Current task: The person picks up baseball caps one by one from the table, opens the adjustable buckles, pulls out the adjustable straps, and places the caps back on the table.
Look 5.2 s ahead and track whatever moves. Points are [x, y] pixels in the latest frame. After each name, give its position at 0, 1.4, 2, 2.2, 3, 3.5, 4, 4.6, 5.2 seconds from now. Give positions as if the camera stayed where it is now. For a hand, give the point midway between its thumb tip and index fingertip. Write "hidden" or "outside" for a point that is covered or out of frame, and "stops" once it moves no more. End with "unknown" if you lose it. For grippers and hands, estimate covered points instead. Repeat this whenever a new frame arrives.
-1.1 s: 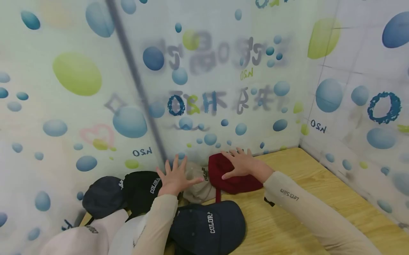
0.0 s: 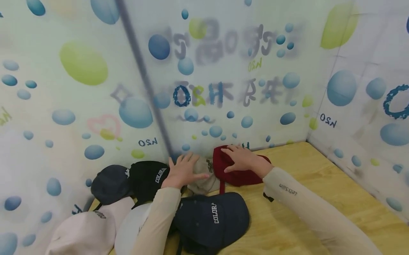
red baseball cap: [236, 166] [239, 166] [242, 158] [238, 153] [230, 147] [219, 152] [212, 159] [214, 166] [215, 168]
left hand: [200, 165] [199, 171] [201, 173] [201, 173] [202, 159] [198, 153] [194, 155] [200, 165] [198, 169]
right hand: [220, 160] [226, 171] [235, 152] [239, 144] [238, 132] [227, 134] [220, 141] [220, 151] [220, 152]

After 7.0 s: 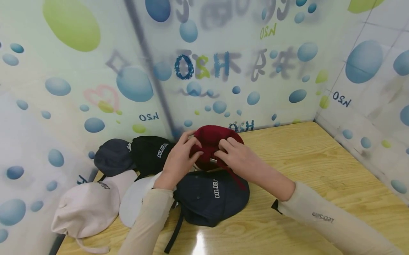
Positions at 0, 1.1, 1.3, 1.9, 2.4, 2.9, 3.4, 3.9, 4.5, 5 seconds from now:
left hand: [198, 150] [204, 155] [205, 157] [205, 155] [207, 153] [208, 155] [207, 156] stops

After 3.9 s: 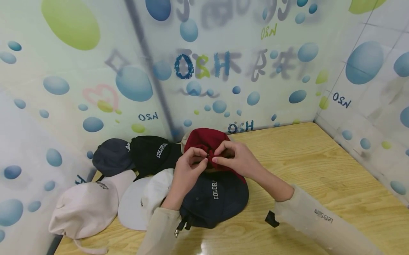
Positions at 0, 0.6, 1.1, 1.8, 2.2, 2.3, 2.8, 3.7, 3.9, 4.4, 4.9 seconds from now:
red baseball cap: [208, 145] [209, 145] [211, 145] [210, 147] [209, 148] [209, 148] [210, 147] [211, 150] [215, 150] [221, 170] [223, 172]
left hand: [204, 157] [202, 158] [204, 155] [203, 158] [198, 161] [195, 160] [194, 156] [182, 158] [183, 157] [187, 155] [188, 155]
right hand: [211, 158] [211, 158] [210, 157] [206, 159] [206, 162] [207, 162] [211, 157] [218, 158] [220, 141] [214, 150] [222, 152]

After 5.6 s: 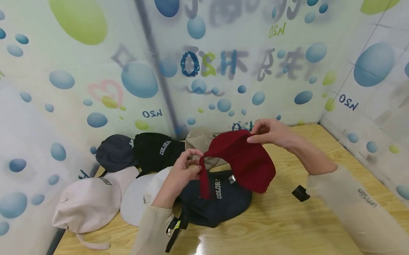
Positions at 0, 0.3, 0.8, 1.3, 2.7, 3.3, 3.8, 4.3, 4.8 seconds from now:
red baseball cap: [243, 159] [257, 150] [283, 150] [296, 152] [297, 151] [299, 148] [301, 144] stops
white baseball cap: [149, 196] [149, 196] [149, 196] [149, 196] [150, 197] [149, 198] [150, 198] [151, 188] [153, 170]
left hand: [197, 161] [198, 164] [196, 166] [196, 167] [173, 184] [170, 191] [165, 185] [147, 167] [128, 153]
right hand: [248, 139] [261, 132] [278, 132] [285, 137] [284, 140] [286, 137] [288, 135] stops

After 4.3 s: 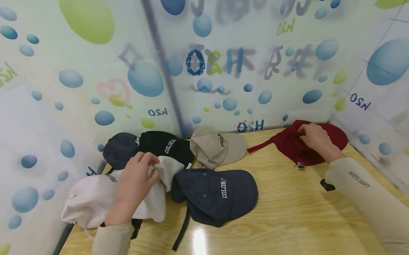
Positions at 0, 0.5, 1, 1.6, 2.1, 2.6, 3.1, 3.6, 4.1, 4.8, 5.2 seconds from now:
white baseball cap: [156, 186] [158, 168] [163, 165] [177, 162] [188, 161] [196, 162] [200, 162] [209, 158] [208, 158] [207, 153] [201, 153]
left hand: [152, 166] [133, 152] [138, 145] [155, 141] [167, 137] [181, 136] [192, 134] [201, 133] [199, 134] [205, 164] [210, 175]
right hand: [298, 134] [296, 135] [293, 135] [276, 136] [253, 142] [221, 160] [215, 159] [220, 152] [227, 158] stops

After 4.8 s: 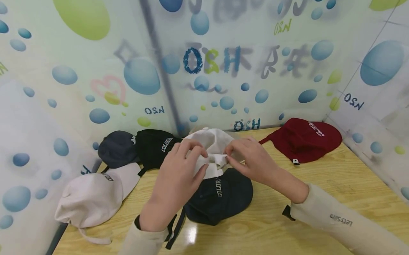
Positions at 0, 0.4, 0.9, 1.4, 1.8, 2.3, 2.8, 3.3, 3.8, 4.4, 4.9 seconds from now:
white baseball cap: [204, 151] [199, 151] stops
left hand: [202, 162] [208, 173] [208, 173] [208, 166] [208, 165] [207, 164] [206, 165] [207, 165] [203, 167] [201, 162] [202, 157]
right hand: [224, 157] [222, 159] [219, 158] [220, 155] [213, 162] [213, 165] [212, 168] [211, 169] [213, 169] [212, 163] [212, 162]

